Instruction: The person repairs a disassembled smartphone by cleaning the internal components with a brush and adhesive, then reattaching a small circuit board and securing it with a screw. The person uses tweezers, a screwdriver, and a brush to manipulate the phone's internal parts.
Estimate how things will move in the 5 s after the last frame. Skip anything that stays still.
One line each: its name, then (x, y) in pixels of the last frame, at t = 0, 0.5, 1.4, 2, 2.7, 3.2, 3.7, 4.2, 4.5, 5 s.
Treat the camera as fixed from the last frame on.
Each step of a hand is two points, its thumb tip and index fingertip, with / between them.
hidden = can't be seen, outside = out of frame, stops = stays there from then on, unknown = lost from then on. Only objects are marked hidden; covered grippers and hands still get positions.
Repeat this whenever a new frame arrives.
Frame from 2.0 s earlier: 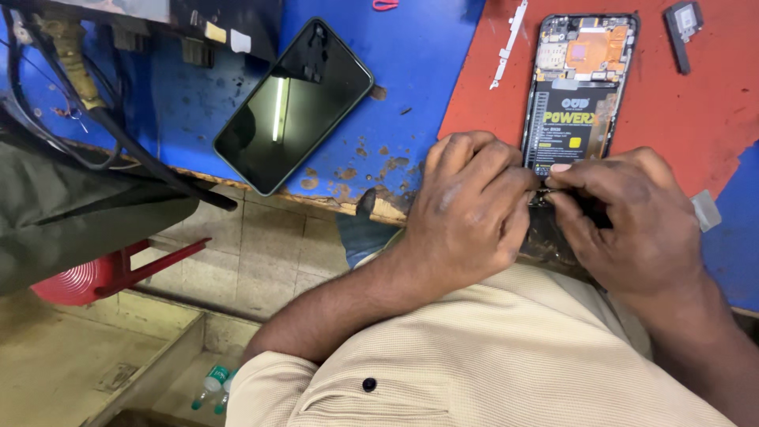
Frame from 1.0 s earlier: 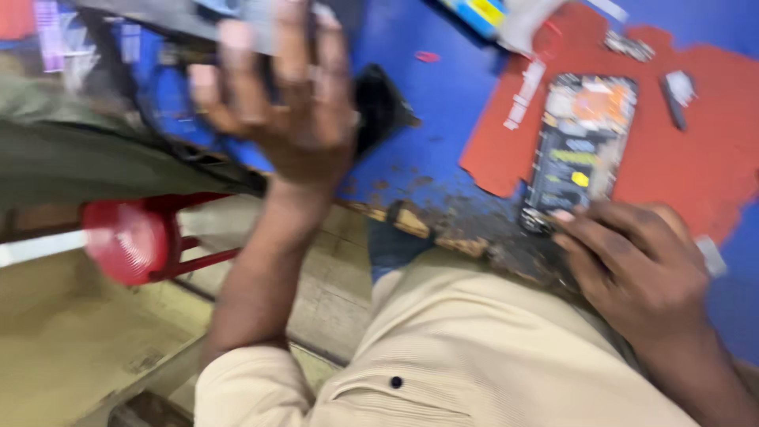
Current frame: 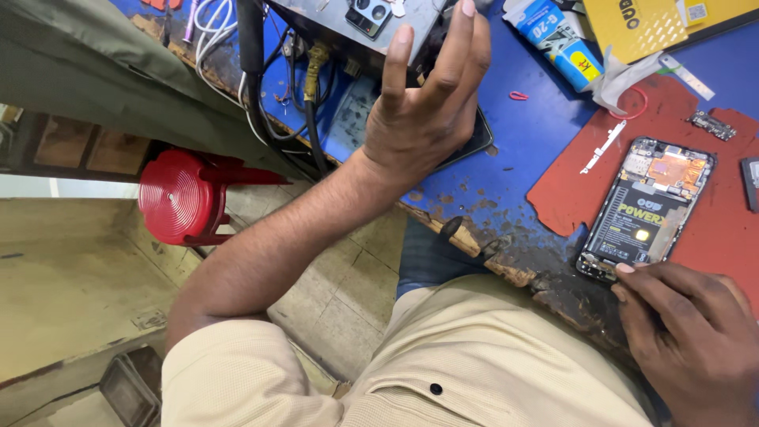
small white tape strip: hidden hidden hidden hidden (610, 264) (625, 308) (615, 315) (576, 262) (572, 258) (557, 232)
white tape scrap: hidden hidden hidden hidden hidden hidden hidden (690, 312) (695, 307) (587, 193)
left hand: (445, 67)/(443, 56) (434, 55)/(434, 46) (439, 51)/(445, 35) (447, 53)/(449, 35) (598, 260)/(594, 248) (623, 300)/(619, 286) (618, 312)/(608, 299) (562, 255)/(570, 249) (562, 253)/(569, 247) (549, 227)/(553, 220)
right hand: (621, 288)/(633, 278) (619, 288)/(627, 274) (622, 294)/(632, 281) (620, 298)/(629, 283) (668, 298)/(691, 290) (636, 314)/(651, 309) (616, 321)/(642, 318) (698, 317)/(700, 314) (702, 317)/(702, 308) (747, 281)/(751, 279)

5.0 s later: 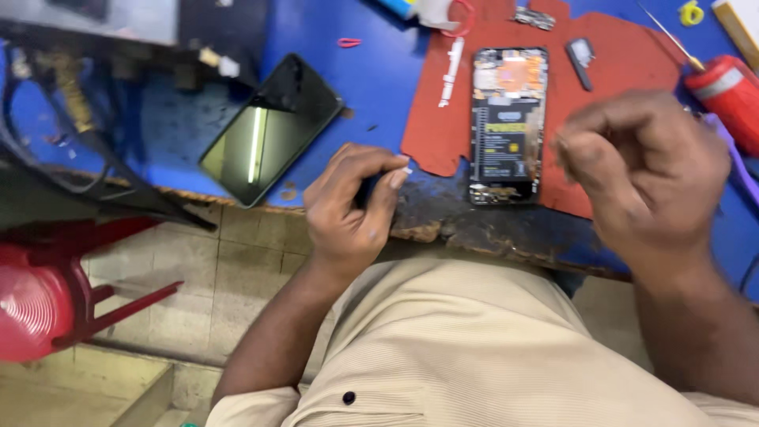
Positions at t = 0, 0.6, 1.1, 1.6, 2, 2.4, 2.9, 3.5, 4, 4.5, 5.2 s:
small white tape strip: (407, 170) (402, 164) (401, 167) (404, 168) (402, 163) (400, 159) (394, 155) (395, 163) (437, 155) (414, 148) (406, 156)
white tape scrap: (418, 116) (252, 37) (247, 37) (243, 37) hidden hidden hidden hidden hidden hidden hidden
small yellow tape piece: (209, 56) (209, 56) (209, 56) (209, 56) (209, 56) (209, 56) (209, 56) (209, 56) (209, 56) (209, 56) (181, 60)
left hand: (399, 168)/(397, 160) (398, 165)/(390, 158) (398, 169)/(388, 159) (401, 169)/(391, 160) (398, 164)/(390, 155) (391, 159)/(388, 150) (386, 154)/(381, 148) (390, 166)/(384, 152) (335, 156)/(329, 152) (205, 77)/(186, 77) (189, 59)/(181, 65)
right hand: (573, 140)/(576, 136) (256, 37)/(266, 38) (248, 32)/(273, 34) (231, 40)/(274, 31) outside/(345, 19) (456, 49)/(413, 29) (403, 160)/(400, 137) (413, 165)/(415, 148) (447, 157)/(449, 150) (437, 161)/(431, 144) (431, 169)/(419, 148)

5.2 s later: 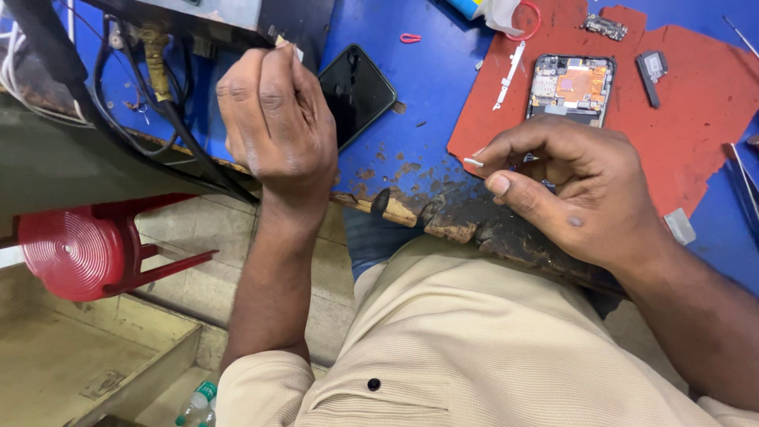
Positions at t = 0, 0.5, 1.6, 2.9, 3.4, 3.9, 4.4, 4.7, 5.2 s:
small white tape strip: (473, 163) (479, 162) (474, 152) (496, 168) (497, 185) (496, 194) (502, 205) (501, 210) (505, 188)
small yellow tape piece: (281, 42) hidden (441, 180) (497, 172) (500, 190) (498, 199) (504, 208) (505, 213) hidden
left hand: (284, 40)/(277, 45) (289, 55)/(274, 52) (433, 178)/(423, 178) (487, 179)/(481, 177) (476, 179)/(476, 173) (486, 189)/(480, 177) (494, 202)/(485, 192) (492, 204)/(489, 193) (499, 195)/(492, 184)
right hand: (497, 179)/(487, 156) (501, 180)/(492, 159) (512, 167)/(490, 149) (511, 180)/(512, 163) (514, 189)/(519, 170) (508, 194)/(515, 181) (510, 204)/(521, 195) (509, 205)/(523, 194) (513, 192)/(529, 184)

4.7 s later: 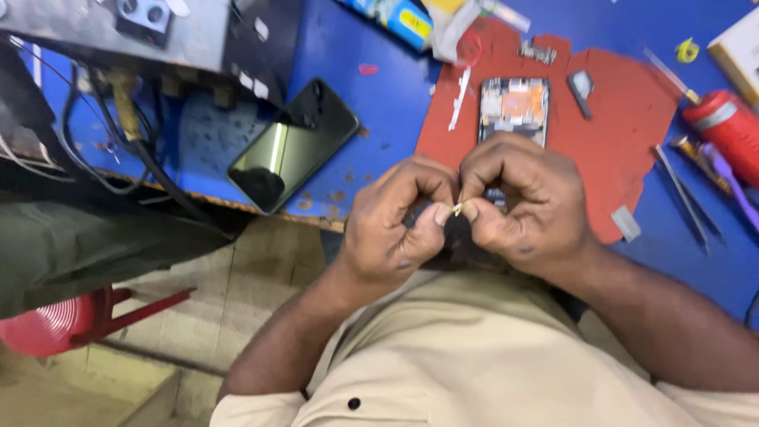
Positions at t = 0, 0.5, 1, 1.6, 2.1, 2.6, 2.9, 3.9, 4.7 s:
metal tweezers: (685, 195) (685, 195) (685, 195) (685, 195) (685, 195) (674, 161) (681, 161) (639, 225) (626, 236)
small white tape strip: (457, 209) (459, 188) (470, 201) (494, 245) (503, 267) (481, 217) (490, 218) (479, 213) (486, 219)
small yellow tape piece: (457, 211) hidden hidden hidden (503, 268) (480, 218) (489, 219) (479, 213) (486, 220)
left hand: (446, 204)/(444, 194) (454, 195)/(446, 185) (462, 207)/(454, 185) (493, 255)/(495, 234) (496, 270)/(498, 256) (471, 219)/(468, 212) (476, 219)/(474, 210) (475, 213)/(467, 205) (475, 222)/(474, 210)
right hand: (463, 203)/(476, 192) (466, 191)/(481, 181) (483, 197)/(489, 186) (505, 250)/(519, 233) (508, 269)/(519, 259) (683, 180)/(694, 172) (677, 182)/(694, 178) (557, 226)/(595, 211) (554, 238)/(594, 229)

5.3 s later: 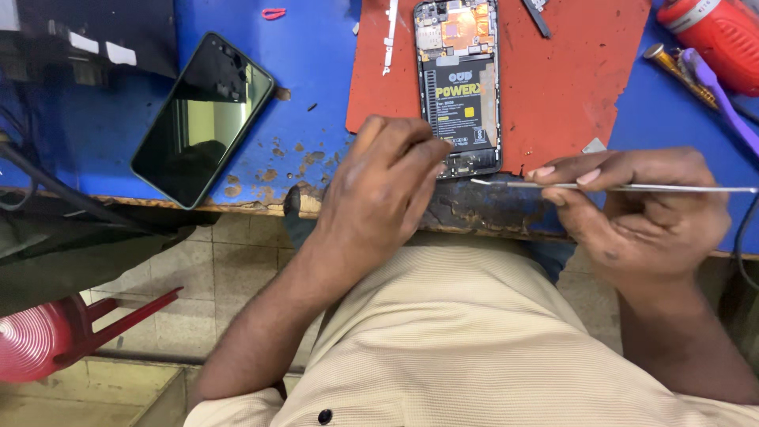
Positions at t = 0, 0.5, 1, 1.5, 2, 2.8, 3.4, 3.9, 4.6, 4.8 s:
metal tweezers: (617, 187) (573, 132) (564, 110) (567, 106) (565, 109) (610, 111) (563, 120) (568, 114) stops
small white tape strip: (479, 181) (459, 167) (455, 160) (455, 156) (455, 158) (493, 150) (455, 170) (454, 163) stops
small yellow tape piece: (479, 181) (459, 167) (455, 160) (455, 156) (455, 158) (493, 152) (455, 171) (454, 164) stops
left hand: (438, 170)/(444, 145) (432, 153)/(447, 134) (433, 155)/(450, 137) (437, 162)/(453, 135) (433, 162)/(455, 137) (426, 160)/(454, 138) (420, 166)/(455, 139) (420, 165)/(455, 140) (432, 169)/(457, 140) (437, 170)/(458, 142)
right hand: (552, 180)/(598, 166) (525, 155)/(557, 123) (518, 138)/(547, 102) (518, 135)/(551, 98) (516, 138)/(544, 105) (563, 129)/(610, 103) (505, 148)/(543, 120) (515, 141)/(552, 109) (514, 137)/(552, 106) (511, 138)/(549, 112)

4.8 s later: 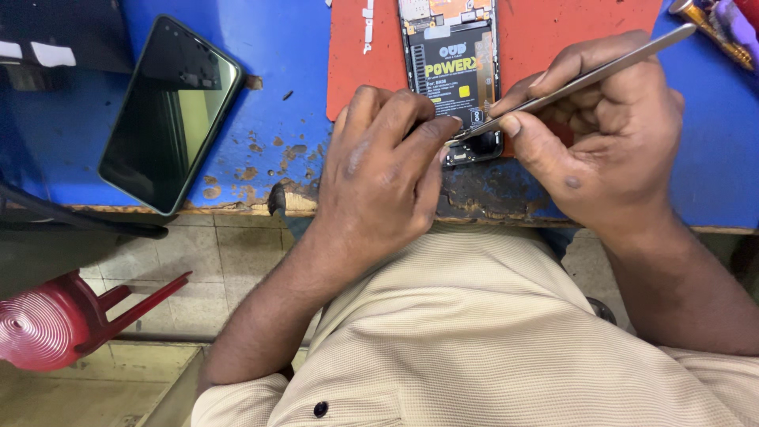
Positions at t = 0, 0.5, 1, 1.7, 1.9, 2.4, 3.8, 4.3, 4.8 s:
metal tweezers: (576, 84) (578, 88) (628, 81) (627, 83) (625, 86) (578, 118) (622, 134) (611, 175) (595, 190)
left hand: (430, 154)/(453, 122) (440, 155)/(457, 121) (439, 151)/(452, 129) (444, 148)/(449, 128) (443, 147)/(449, 128) (445, 158)/(452, 134) (454, 144)/(460, 125) stops
right hand: (513, 116)/(557, 84) (511, 115)/(553, 83) (585, 93)/(633, 68) (590, 96)/(638, 75) (596, 100)/(630, 79) (516, 127)/(535, 131) (564, 162)/(591, 129) (540, 164)/(562, 154) (524, 166)/(533, 181)

